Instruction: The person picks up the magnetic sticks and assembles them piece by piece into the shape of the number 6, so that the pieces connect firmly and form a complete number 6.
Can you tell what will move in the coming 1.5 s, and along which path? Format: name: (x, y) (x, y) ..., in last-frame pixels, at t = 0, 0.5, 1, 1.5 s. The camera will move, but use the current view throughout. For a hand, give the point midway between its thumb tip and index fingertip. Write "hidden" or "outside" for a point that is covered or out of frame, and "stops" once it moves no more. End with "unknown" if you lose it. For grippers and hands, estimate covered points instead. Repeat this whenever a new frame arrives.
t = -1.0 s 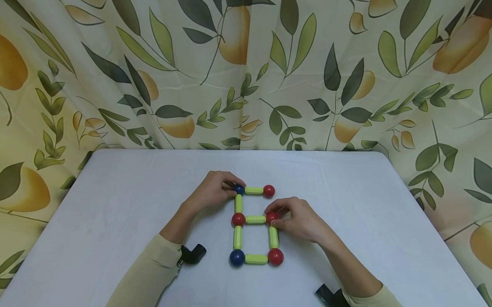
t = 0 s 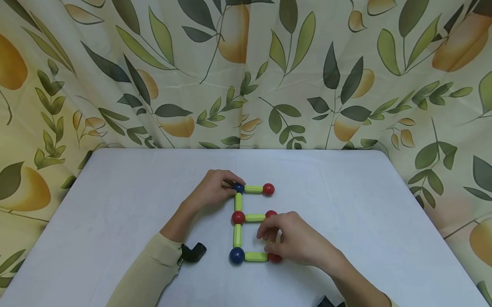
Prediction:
right hand: (270, 243) (265, 259) (266, 257) unknown

